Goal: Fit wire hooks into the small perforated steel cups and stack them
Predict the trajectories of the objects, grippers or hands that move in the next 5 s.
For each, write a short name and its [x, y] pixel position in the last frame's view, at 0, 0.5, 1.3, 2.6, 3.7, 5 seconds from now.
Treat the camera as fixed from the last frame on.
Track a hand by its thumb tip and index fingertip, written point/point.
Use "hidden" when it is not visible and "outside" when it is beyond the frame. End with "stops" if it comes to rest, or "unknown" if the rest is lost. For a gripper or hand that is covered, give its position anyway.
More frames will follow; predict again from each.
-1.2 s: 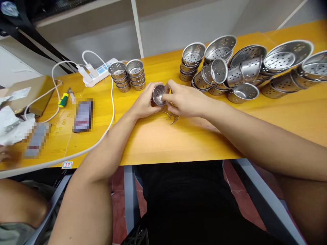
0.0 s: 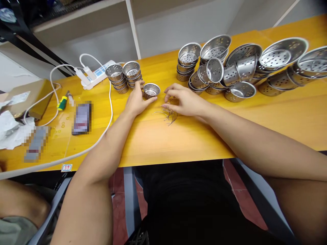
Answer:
small perforated steel cup: [151, 91] [151, 84] stops
small perforated steel cup: [190, 53] [190, 53] [183, 49] [158, 92] [156, 85] [149, 77]
left hand: [155, 101]/[145, 82] [146, 95]/[147, 93] [154, 97]/[152, 86] [162, 106]/[162, 81] [159, 98]/[153, 79] [153, 101]/[152, 92]
right hand: [163, 107]/[165, 103] [164, 106]/[162, 96] [163, 88]/[163, 62] [161, 101]/[162, 98] [163, 101]/[158, 94] [149, 82]/[150, 79]

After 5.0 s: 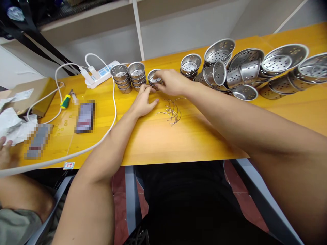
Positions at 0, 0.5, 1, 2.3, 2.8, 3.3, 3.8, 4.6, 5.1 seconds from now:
small perforated steel cup: [191, 64] [191, 64] hidden [185, 57] [159, 87] [161, 91] [163, 94] [156, 90] [168, 86]
small perforated steel cup: hidden hidden hidden [179, 62] [155, 95] [156, 97] [157, 99] [152, 96] [156, 96]
left hand: [156, 101]/[156, 92] [157, 102]/[156, 94] [157, 102]/[156, 92] [163, 103]/[163, 89] [167, 103]/[158, 74] [169, 106]/[165, 82] [171, 107]/[167, 85] [164, 100]/[155, 84] [166, 104]/[159, 83]

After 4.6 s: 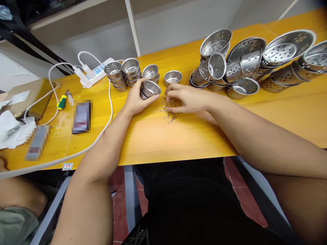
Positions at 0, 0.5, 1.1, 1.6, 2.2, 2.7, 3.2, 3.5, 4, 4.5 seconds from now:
small perforated steel cup: [151, 88] [162, 83] [151, 68] stops
small perforated steel cup: [147, 94] [151, 94] [148, 95] [147, 94] [147, 94] [147, 94] [152, 97] [153, 97] stops
left hand: [159, 98]/[150, 81] [162, 102]/[154, 81] [156, 100]/[152, 85] [155, 98]/[150, 86] [156, 99]/[150, 86] [155, 98]/[150, 87] [165, 110]/[156, 79] [165, 111]/[156, 85] [161, 109]/[159, 87] [160, 109]/[160, 87]
right hand: [166, 112]/[167, 105] [153, 96]/[156, 82] [146, 77]/[153, 68] [147, 81]/[149, 62] [144, 80]/[143, 59] [145, 79]/[141, 66] [156, 103]/[148, 102] [160, 105]/[158, 102] [159, 106]/[162, 101] [161, 104]/[164, 99]

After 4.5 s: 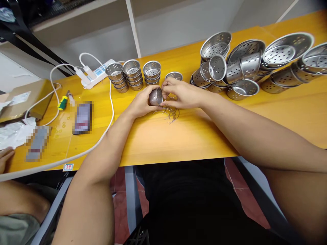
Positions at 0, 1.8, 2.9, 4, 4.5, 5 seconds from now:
small perforated steel cup: [156, 97] hidden [151, 62] stops
small perforated steel cup: [174, 77] [174, 77] [169, 83] [157, 95] stops
thin curved wire hook: hidden hidden hidden [161, 99] [161, 96] [159, 93]
left hand: [161, 110]/[161, 88] [159, 98]/[152, 84] [157, 100]/[155, 88] [163, 109]/[156, 87] [160, 107]/[159, 88] [165, 110]/[160, 86]

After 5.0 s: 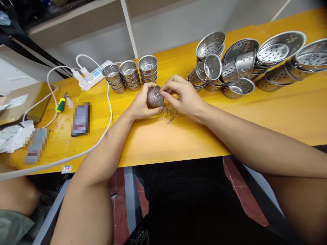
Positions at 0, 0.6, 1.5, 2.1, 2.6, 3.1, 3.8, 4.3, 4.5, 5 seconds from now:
small perforated steel cup: [155, 97] [156, 94] [147, 85] [164, 84] [163, 79] [164, 72] stops
small perforated steel cup: hidden hidden hidden hidden hidden hidden [181, 71] [171, 85] stops
small perforated steel cup: hidden hidden hidden hidden hidden hidden [190, 63] [184, 51] stops
left hand: [162, 110]/[157, 86] [164, 105]/[160, 86] [156, 97]/[145, 77] [157, 99]/[153, 88] [156, 103]/[155, 92] stops
right hand: [158, 95]/[160, 96] [157, 103]/[163, 99] [161, 111]/[163, 106] [164, 91]/[165, 91] [164, 90]/[162, 82] [167, 87]/[162, 81] [197, 83]/[204, 52] [197, 83]/[200, 56] [197, 83]/[200, 57] [165, 92]/[160, 75]

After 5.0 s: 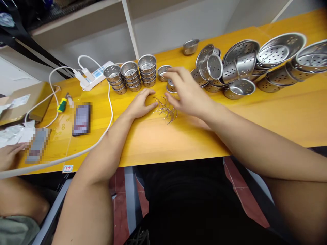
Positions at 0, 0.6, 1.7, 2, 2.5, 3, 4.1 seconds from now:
small perforated steel cup: [172, 86] [171, 88] [154, 92] [155, 95] [157, 96] [156, 95] [154, 93]
left hand: [156, 103]/[155, 93] [156, 104]/[155, 94] [161, 105]/[157, 83] [159, 106]/[159, 87] [155, 107]/[160, 89] [162, 107]/[159, 88] [160, 104]/[155, 86]
right hand: [166, 92]/[160, 76] [166, 94]/[164, 79] [155, 104]/[151, 94] [157, 106]/[156, 98] [155, 106]/[159, 100] [155, 105]/[161, 99] [160, 107]/[160, 90]

